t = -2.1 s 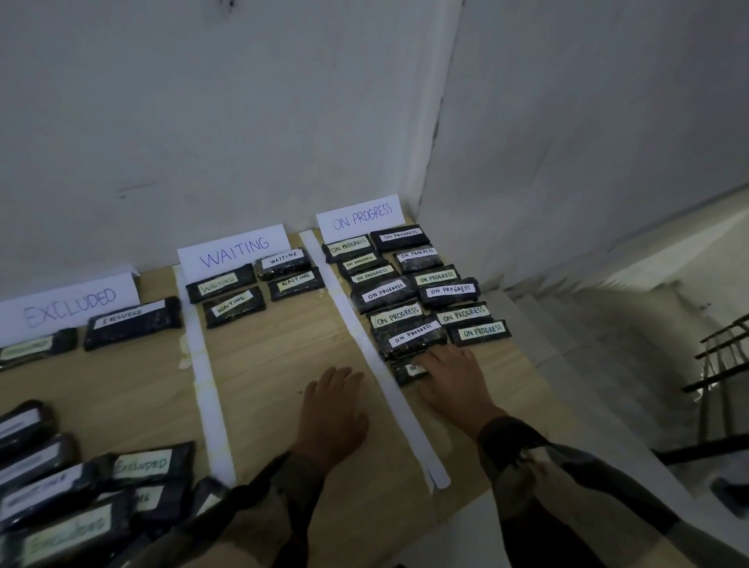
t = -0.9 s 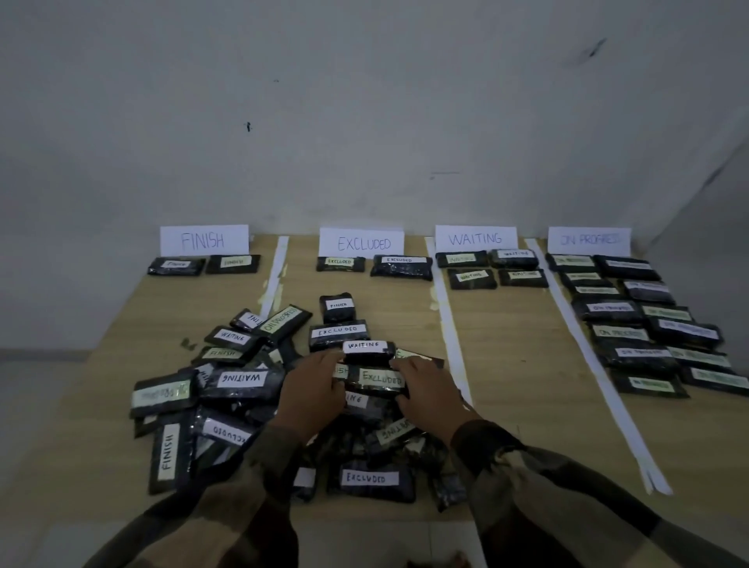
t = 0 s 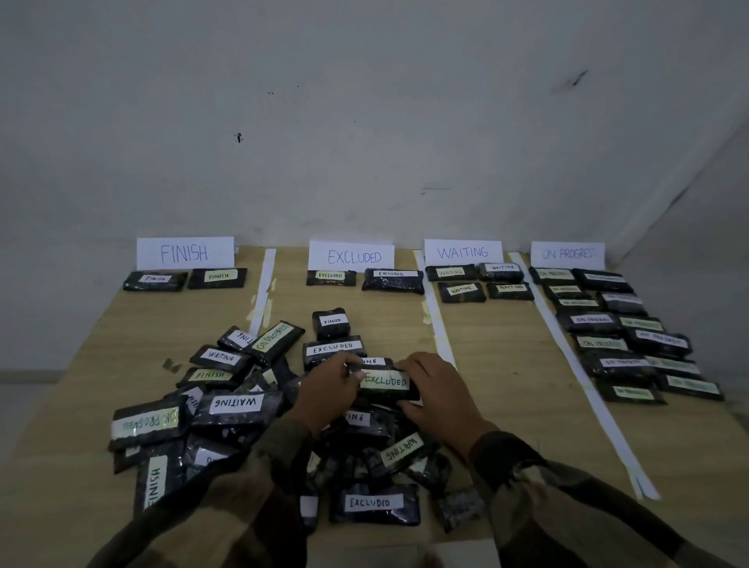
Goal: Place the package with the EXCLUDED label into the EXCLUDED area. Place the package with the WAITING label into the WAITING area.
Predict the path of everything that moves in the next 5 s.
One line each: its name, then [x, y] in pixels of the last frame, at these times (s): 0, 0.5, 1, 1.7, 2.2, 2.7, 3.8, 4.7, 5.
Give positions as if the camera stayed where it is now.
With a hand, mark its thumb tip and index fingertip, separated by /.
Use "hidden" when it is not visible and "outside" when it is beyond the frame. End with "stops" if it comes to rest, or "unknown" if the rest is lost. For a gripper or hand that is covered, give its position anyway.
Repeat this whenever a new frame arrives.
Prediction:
black package with green EXCLUDED label: [384, 381] [397, 325] [398, 302] stops
small black package with white WAITING label: [374, 362] [374, 362] [374, 362] [374, 362] [374, 362] [358, 365] [398, 383] [523, 322] [525, 311]
left hand: [361, 370]/[362, 363] [364, 330]/[357, 303] [366, 312]/[365, 289] [352, 307]/[349, 297] [305, 331]/[307, 315] [290, 369]/[292, 357] [367, 392]/[366, 356] [489, 340]/[484, 316] [496, 332]/[489, 305]
right hand: [402, 404]/[397, 367] [419, 352]/[412, 319] [412, 309]/[407, 287] [415, 319]/[408, 299] [358, 332]/[361, 332] [358, 360]/[360, 353] [411, 392]/[399, 368] [536, 327]/[525, 308] [537, 312]/[525, 297]

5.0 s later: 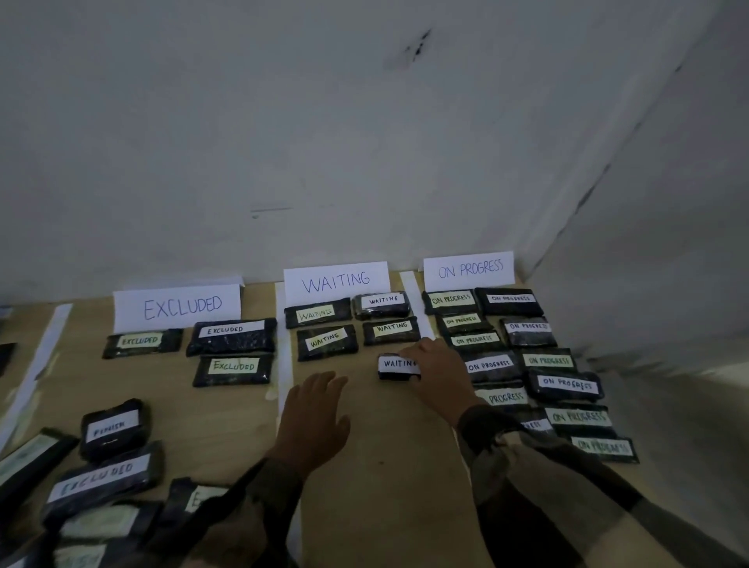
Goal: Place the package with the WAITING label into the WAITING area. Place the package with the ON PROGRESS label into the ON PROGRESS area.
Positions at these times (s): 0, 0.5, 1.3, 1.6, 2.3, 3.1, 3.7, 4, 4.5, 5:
black package with white ON PROGRESS label: hidden hidden hidden outside outside [47, 551] [314, 556] [431, 562] [587, 543] [614, 493]
left hand: [353, 410]/[347, 368] [347, 407]/[339, 366] [137, 506]/[146, 462] outside/[22, 531] outside/[12, 553] outside outside/[242, 517] outside/[338, 550] outside/[509, 542] outside/[560, 532]
right hand: [413, 370]/[401, 346] [416, 372]/[404, 348] [219, 488]/[214, 469] outside/[98, 551] outside outside/[78, 521] outside/[327, 523] outside outside/[612, 566] [644, 512]/[626, 464]

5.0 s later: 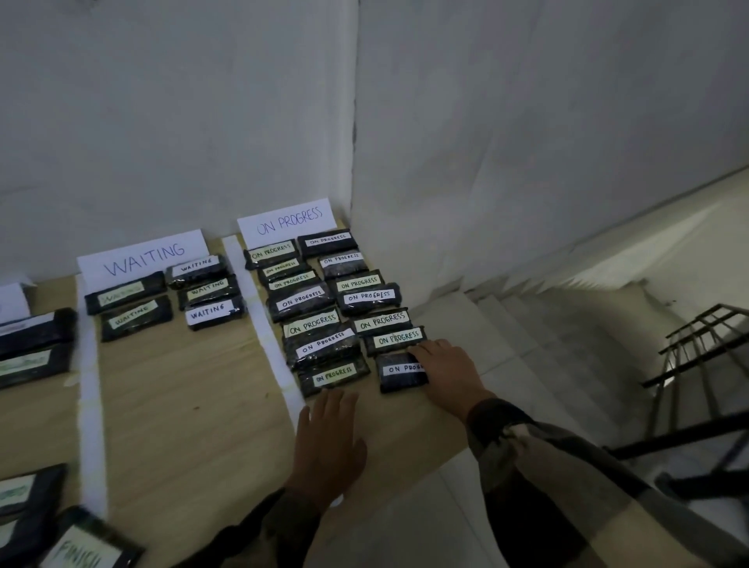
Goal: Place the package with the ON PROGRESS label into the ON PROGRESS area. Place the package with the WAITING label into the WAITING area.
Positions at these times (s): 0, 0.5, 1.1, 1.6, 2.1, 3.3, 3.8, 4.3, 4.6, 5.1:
black package with white WAITING label: outside outside outside outside outside [36, 443] [124, 351] [138, 341] [132, 340] [139, 339]
left hand: [360, 462]/[355, 410] [359, 428]/[351, 382] [246, 445]/[232, 394] outside outside outside [51, 416]/[47, 378] [90, 392]/[83, 360] [74, 406]/[69, 375] outside
right hand: [422, 374]/[410, 344] [423, 363]/[406, 336] [297, 420]/[280, 400] [45, 536]/[36, 526] outside [50, 457]/[55, 419] [136, 356]/[142, 327] [148, 345]/[153, 314] [151, 357]/[147, 330] [8, 471]/[42, 449]

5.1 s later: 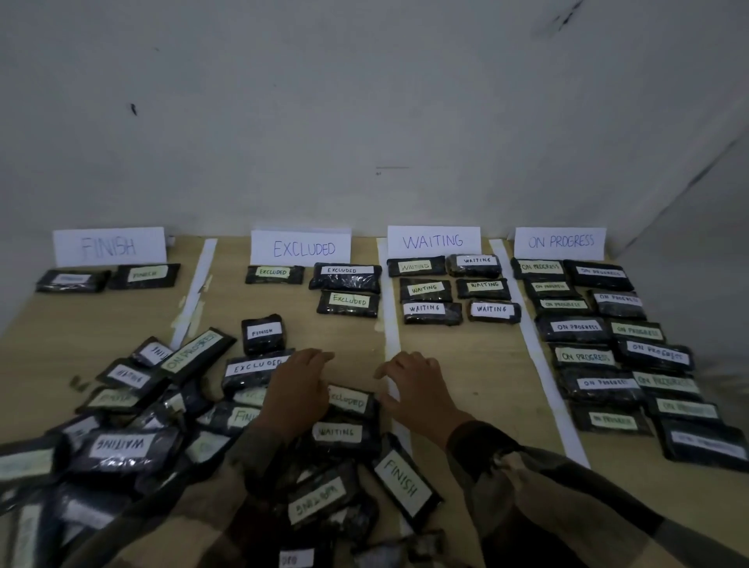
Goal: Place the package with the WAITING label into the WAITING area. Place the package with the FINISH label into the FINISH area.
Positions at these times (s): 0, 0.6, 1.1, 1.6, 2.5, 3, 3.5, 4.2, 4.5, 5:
black package with green WAITING label: [339, 434] [335, 439] [344, 426] [428, 402] [490, 345] [486, 340] [496, 334] stops
black package with green FINISH label: [403, 481] [403, 481] [403, 481] [403, 481] [403, 481] [403, 481] [403, 481] [399, 468] [386, 450] [294, 424]
left hand: [322, 381]/[331, 351] [313, 456]/[320, 403] [317, 442]/[326, 412] [380, 422]/[381, 373] [465, 372]/[456, 334] [457, 369]/[446, 334] [407, 391]/[402, 362] [362, 462]/[369, 421] [371, 438]/[375, 413] [260, 408]/[261, 378]
right hand: [380, 391]/[379, 379] [345, 459]/[346, 419] [357, 447]/[353, 406] [447, 458]/[445, 412] [518, 361]/[515, 339] [518, 363]/[513, 342] [455, 390]/[445, 384] [393, 491]/[411, 448] [392, 472]/[391, 422] [307, 447]/[312, 392]

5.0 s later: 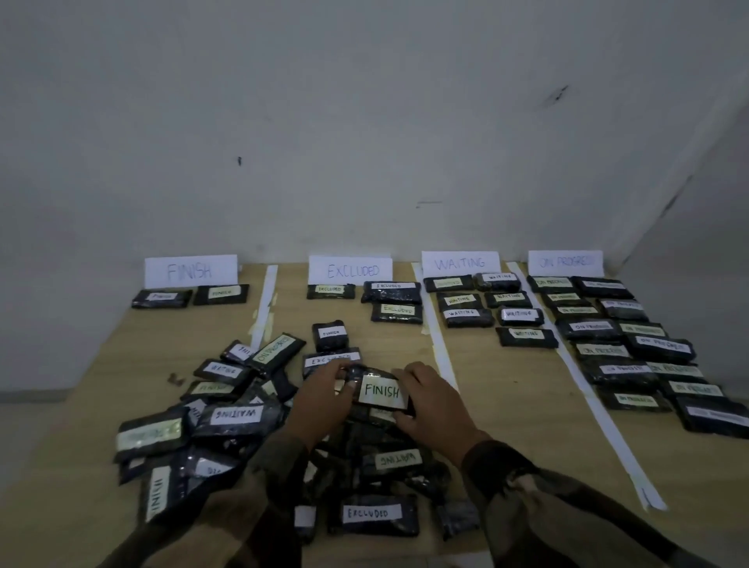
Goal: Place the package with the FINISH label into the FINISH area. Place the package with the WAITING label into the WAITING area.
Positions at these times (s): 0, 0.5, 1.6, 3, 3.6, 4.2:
black package with green FINISH label: [382, 390] [288, 351] [217, 313] stops
black package with white WAITING label: [240, 353] [240, 353] [240, 353] [224, 366] [215, 367] [271, 390]
left hand: [352, 379]/[349, 358] [242, 391]/[234, 359] [189, 357]/[182, 335] [196, 358]/[195, 355] [175, 382]/[182, 381] [244, 360]/[233, 346]
right hand: [394, 409]/[392, 366] [304, 362]/[300, 323] [229, 318]/[228, 300] [229, 374]/[223, 348] [225, 363]/[231, 332] [253, 374]/[239, 338]

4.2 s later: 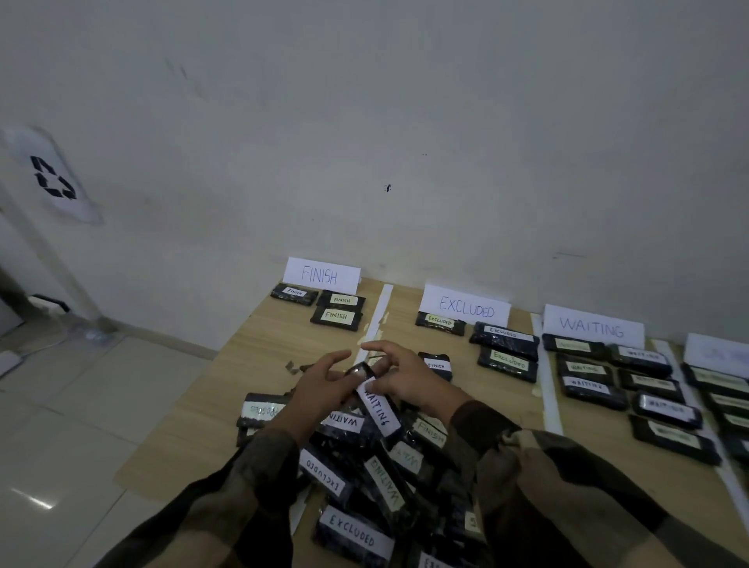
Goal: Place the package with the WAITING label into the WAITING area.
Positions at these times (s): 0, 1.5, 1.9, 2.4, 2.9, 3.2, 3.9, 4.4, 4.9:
black package with white WAITING label: [377, 406] [582, 422] [591, 419] [585, 417] [589, 412] [597, 414] stops
black package with white WAITING label: [326, 376] [326, 376] [326, 376] [326, 376] [326, 376] [326, 376] [326, 379] [322, 382] [358, 377]
left hand: [362, 371]/[354, 355] [531, 438]/[535, 404] [554, 433]/[556, 403] [559, 423]/[556, 394] [538, 405]/[535, 372] [458, 390]/[451, 368] [310, 374]/[316, 358] [305, 365]/[306, 350] [333, 362]/[338, 359]
right hand: [366, 387]/[360, 350] [610, 432]/[601, 401] [607, 429]/[609, 403] [608, 438]/[609, 409] [588, 428]/[585, 408] [498, 401]/[497, 393] [330, 383]/[349, 381] [331, 387]/[341, 376] [362, 386]/[368, 358]

